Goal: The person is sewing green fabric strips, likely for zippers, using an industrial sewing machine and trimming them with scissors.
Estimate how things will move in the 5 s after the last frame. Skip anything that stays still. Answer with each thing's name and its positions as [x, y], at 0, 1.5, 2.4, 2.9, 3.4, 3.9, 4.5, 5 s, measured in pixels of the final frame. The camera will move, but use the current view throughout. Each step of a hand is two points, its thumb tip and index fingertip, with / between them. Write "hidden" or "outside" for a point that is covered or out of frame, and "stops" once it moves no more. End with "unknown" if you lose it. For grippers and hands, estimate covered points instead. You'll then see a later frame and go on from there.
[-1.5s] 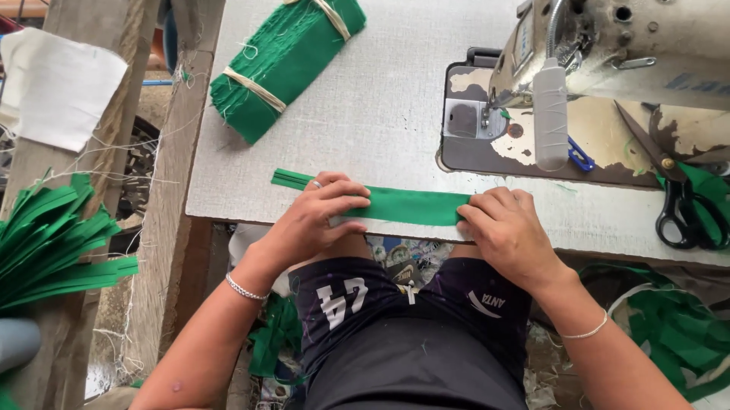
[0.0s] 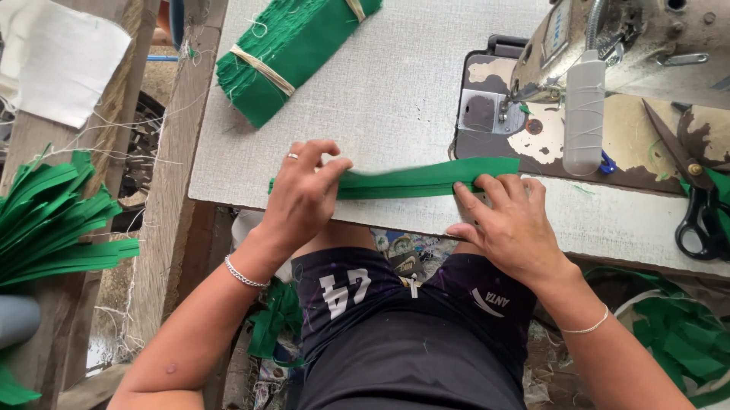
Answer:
green zipper with attached fabric strip: [399, 182] [360, 177] [357, 180] [373, 174] [490, 233] [548, 275] [526, 239] [497, 223]
plain green fabric strip: hidden hidden hidden [302, 110] [431, 173] [470, 185] [479, 184] [467, 180]
left hand: [342, 174]/[351, 173] [254, 94]/[250, 106] [258, 85]/[252, 93] [343, 139]/[322, 146] [442, 229]/[444, 188] [462, 216]/[469, 204] [459, 229]/[479, 190] [457, 209]/[472, 172]
right hand: [447, 226]/[456, 186] [425, 195]/[429, 161] [425, 192]/[430, 163] [426, 194]/[429, 162] [504, 251]/[529, 216] [542, 262]/[550, 253] [563, 192]/[563, 191] [505, 174]/[511, 161]

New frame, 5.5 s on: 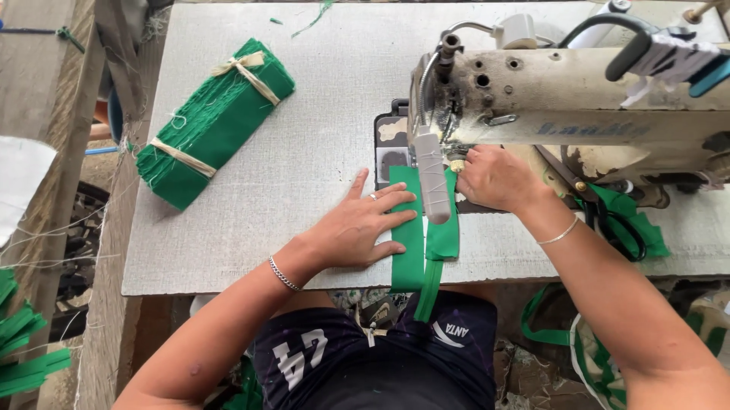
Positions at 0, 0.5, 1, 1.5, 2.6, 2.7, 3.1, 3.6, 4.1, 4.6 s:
green zipper with attached fabric strip: [440, 241] [423, 242] [431, 209] [656, 277] [431, 314] [419, 289] [393, 285] [360, 309] [382, 296] [377, 280]
plain green fabric strip: [406, 228] [402, 229] [401, 228] [407, 230] [404, 243] stops
left hand: [403, 251]/[413, 215] [403, 253]/[407, 219] [399, 253]/[410, 218] [405, 246]/[416, 213] [406, 276]/[400, 272] [391, 257]/[385, 252] [313, 298]/[314, 267] [382, 331]/[380, 294] [379, 305]/[384, 254] [386, 317]/[389, 256]
right hand: [458, 175]/[474, 179] [427, 208]/[433, 202] [462, 164]/[476, 164] [660, 259]/[672, 248] [430, 345]/[417, 303] [416, 324]/[418, 323] [500, 308]/[492, 283] [455, 311]/[410, 283] [389, 321]/[389, 306] [384, 321]/[385, 315]

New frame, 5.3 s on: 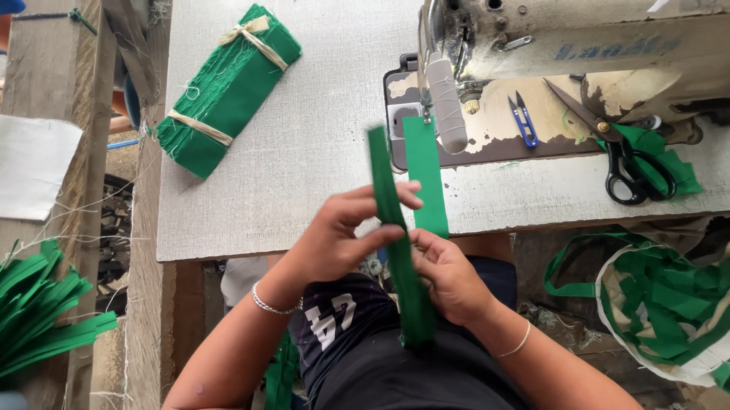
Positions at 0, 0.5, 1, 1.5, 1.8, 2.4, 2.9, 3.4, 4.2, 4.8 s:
green zipper with attached fabric strip: [401, 251] [373, 174] [375, 188] [371, 190] [373, 194] [374, 195] [377, 196] [386, 194] [373, 184] [423, 192]
plain green fabric strip: [425, 177] [427, 183] [421, 176] [414, 173] [414, 174] [416, 177] [414, 180] [417, 180] [398, 188] [379, 225]
left hand: [406, 229]/[417, 223] [394, 123]/[386, 84] [417, 144]/[407, 118] [422, 145]/[416, 133] [421, 149]/[418, 134] [422, 148]/[420, 137] [418, 143]/[418, 142] [420, 140]/[419, 133] [388, 162]/[419, 158] [413, 204]/[420, 174]
right hand: [407, 246]/[399, 242] [427, 136]/[438, 129] [429, 138]/[434, 139] [428, 148]/[435, 143] [422, 155]/[433, 125] [433, 145]/[433, 138] [435, 139]/[435, 139] [438, 131]/[438, 136] [443, 158]/[437, 163] [440, 195]/[432, 198]

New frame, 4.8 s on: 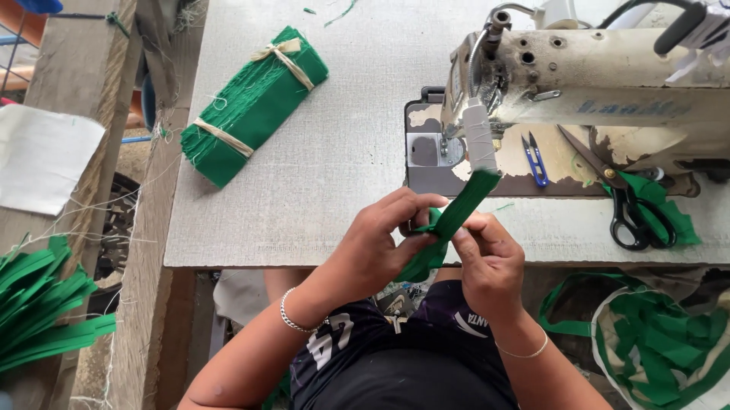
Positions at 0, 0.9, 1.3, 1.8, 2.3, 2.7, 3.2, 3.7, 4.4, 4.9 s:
green zipper with attached fabric strip: [445, 225] [451, 249] [447, 243] [438, 279] [427, 318] [413, 311] [414, 307] [422, 308] [429, 310] [441, 308]
plain green fabric strip: [420, 262] [441, 223] [431, 284] [447, 224] [421, 266] [418, 263] [423, 265] [419, 266] [415, 270] [426, 274]
left hand: [434, 236]/[444, 208] [449, 243]/[449, 234] [448, 247]/[449, 237] [427, 250]/[443, 257] [406, 301]/[421, 295] [410, 287]/[421, 281] [416, 279]/[421, 284] [417, 287]/[419, 290] [407, 275]/[412, 286] [412, 286]/[411, 278]
right hand: [457, 228]/[450, 231] [468, 218]/[459, 220] [470, 228]/[465, 230] [470, 230]/[467, 227] [448, 294]/[437, 287] [446, 296]/[426, 288] [433, 295]/[428, 289] [432, 297]/[427, 290] [434, 275]/[424, 277] [444, 285]/[436, 285]

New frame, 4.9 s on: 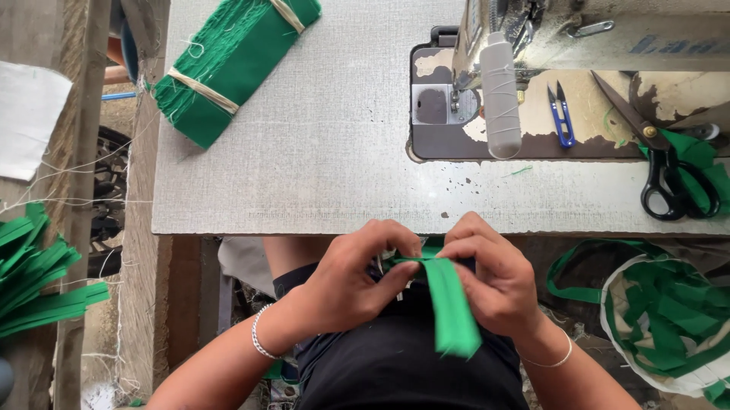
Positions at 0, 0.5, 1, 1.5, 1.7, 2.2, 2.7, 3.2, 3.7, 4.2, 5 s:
green zipper with attached fabric strip: [445, 287] [433, 179] [447, 182] [451, 173] [446, 175] [445, 175] [446, 172] [440, 172] [440, 174] [434, 180] [437, 184]
plain green fabric strip: [429, 249] [447, 210] [470, 212] [476, 210] [469, 212] [469, 220] [475, 210] [466, 215] [467, 217] [460, 212] [465, 222]
left hand: [413, 263]/[412, 254] [425, 160]/[430, 160] [435, 143]/[434, 148] [439, 125]/[438, 129] [441, 115]/[441, 117] [442, 118]/[443, 118] [443, 117]/[446, 117] [444, 112]/[449, 115] [444, 112]/[449, 111] [446, 117]/[449, 119] [441, 106]/[436, 118]
right hand: [449, 260]/[440, 261] [442, 159]/[446, 164] [455, 139]/[466, 135] [472, 131]/[478, 134] [481, 129]/[482, 136] [489, 115]/[486, 118] [497, 120]/[506, 135] [475, 130]/[472, 121] [531, 121]/[536, 133] [505, 142]/[502, 147] [476, 124]/[479, 139]

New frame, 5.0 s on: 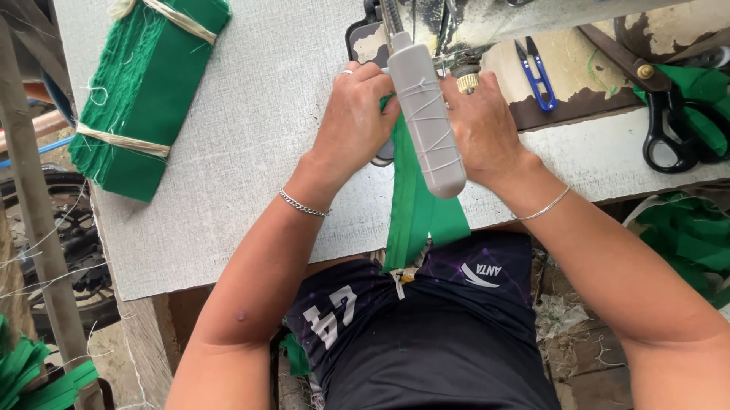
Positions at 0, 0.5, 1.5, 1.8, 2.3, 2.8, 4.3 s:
green zipper with attached fabric strip: [408, 182] [413, 165] [405, 171] [417, 184] [405, 195] [375, 193] [423, 201]
plain green fabric strip: [449, 212] [451, 196] [445, 192] [448, 198] [428, 193] [413, 200] [437, 203]
left hand: [394, 92]/[391, 107] [398, 94]/[405, 94] [359, 158]/[382, 140] [413, 229]/[415, 221] [398, 238]/[397, 214] [346, 219]/[369, 218] [424, 241]/[429, 240]
right hand: [437, 107]/[444, 122] [513, 164]/[501, 154] [468, 256]/[470, 219] [451, 246]/[437, 223] [421, 253]/[412, 234] [409, 265]/[410, 236] [435, 261]/[427, 233]

